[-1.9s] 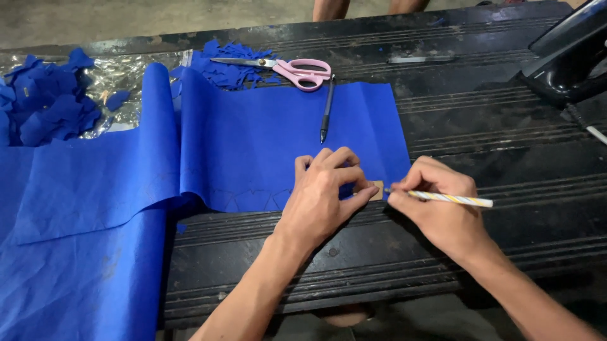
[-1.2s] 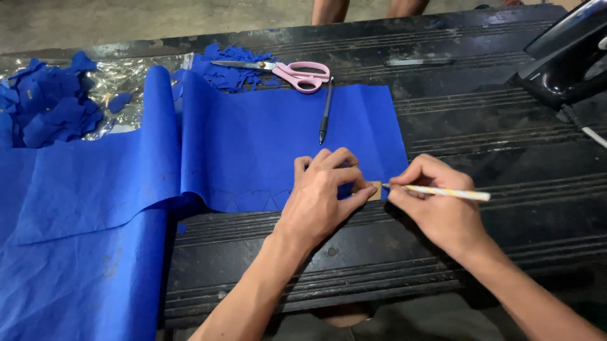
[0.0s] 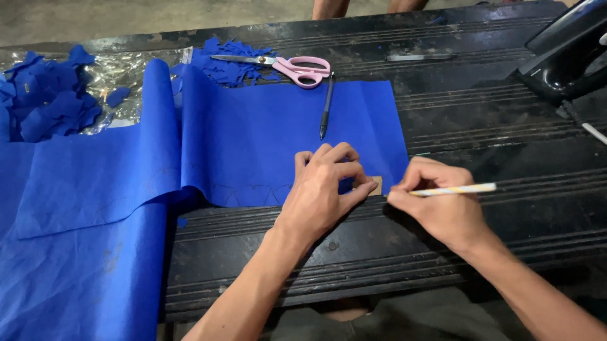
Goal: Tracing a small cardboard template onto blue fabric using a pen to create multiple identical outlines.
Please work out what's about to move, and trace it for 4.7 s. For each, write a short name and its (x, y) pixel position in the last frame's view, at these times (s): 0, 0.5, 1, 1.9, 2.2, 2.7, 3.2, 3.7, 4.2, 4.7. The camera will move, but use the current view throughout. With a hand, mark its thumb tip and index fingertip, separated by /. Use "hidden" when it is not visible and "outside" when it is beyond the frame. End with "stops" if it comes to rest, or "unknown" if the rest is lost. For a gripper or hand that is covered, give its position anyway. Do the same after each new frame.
white and yellow striped pen: (442, 191) (421, 179) (418, 174) (418, 167) (417, 167) (416, 172) (414, 172) (414, 172) (416, 175) (403, 154)
left hand: (373, 184)/(359, 191) (376, 184)/(365, 191) (370, 191)/(358, 195) (365, 188)/(352, 194) (363, 186)/(350, 194) stops
right hand: (386, 189)/(400, 191) (380, 186)/(377, 172) (381, 181)/(373, 164) (369, 179)/(376, 167) (371, 178)/(381, 170) (369, 180)/(378, 175) (366, 178)/(378, 173) (367, 178)/(378, 173) (368, 179)/(380, 177) (366, 181)/(369, 173)

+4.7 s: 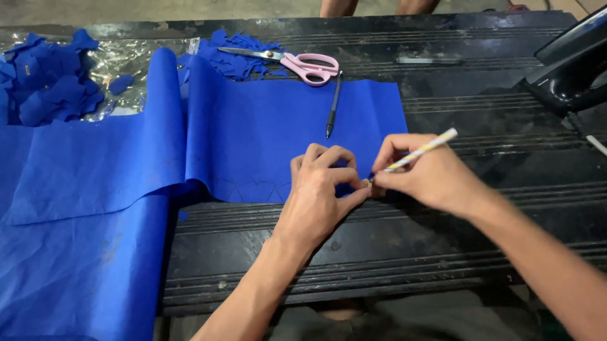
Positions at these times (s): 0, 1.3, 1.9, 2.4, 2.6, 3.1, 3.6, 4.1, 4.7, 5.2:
white and yellow striped pen: (413, 155) (390, 134) (392, 136) (394, 135) (394, 136) (395, 137) (397, 134) (406, 141) stops
right hand: (373, 181)/(376, 173) (374, 166)/(371, 164) (379, 170)/(373, 168) (379, 169)/(374, 167) (379, 171)/(373, 170) (376, 172)/(376, 169) (374, 165)/(371, 160) (379, 169)/(377, 164) (376, 170)/(378, 170) (382, 168)/(383, 169)

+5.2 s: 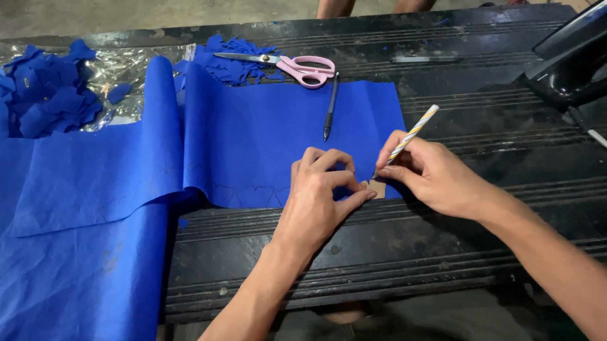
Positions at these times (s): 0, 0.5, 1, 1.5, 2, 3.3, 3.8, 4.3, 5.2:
white and yellow striped pen: (405, 141) (413, 139) (405, 140) (417, 139) (411, 140) (419, 141) (422, 142) (445, 169) (431, 186)
right hand: (379, 168)/(380, 169) (388, 168)/(389, 170) (379, 170)/(380, 170) (390, 168)/(392, 172) (384, 168)/(385, 170) (390, 169)/(393, 169) (393, 170)/(394, 170) (394, 165)/(394, 158) (383, 197)/(382, 177)

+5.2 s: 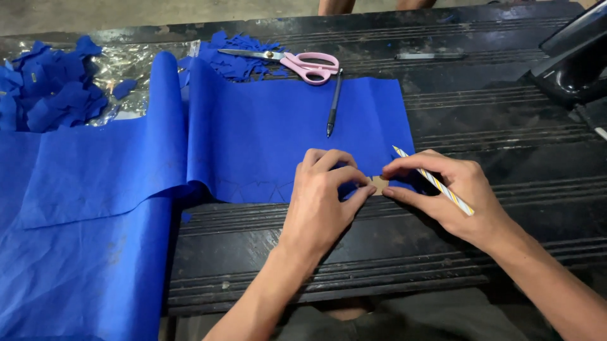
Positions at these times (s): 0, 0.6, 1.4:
white and yellow striped pen: (434, 181) (433, 180) (409, 146)
left hand: (373, 188)/(368, 184) (370, 188)/(363, 193) (375, 191)/(358, 199)
right hand: (385, 193)/(385, 173) (384, 192)/(383, 172) (376, 167)/(372, 163)

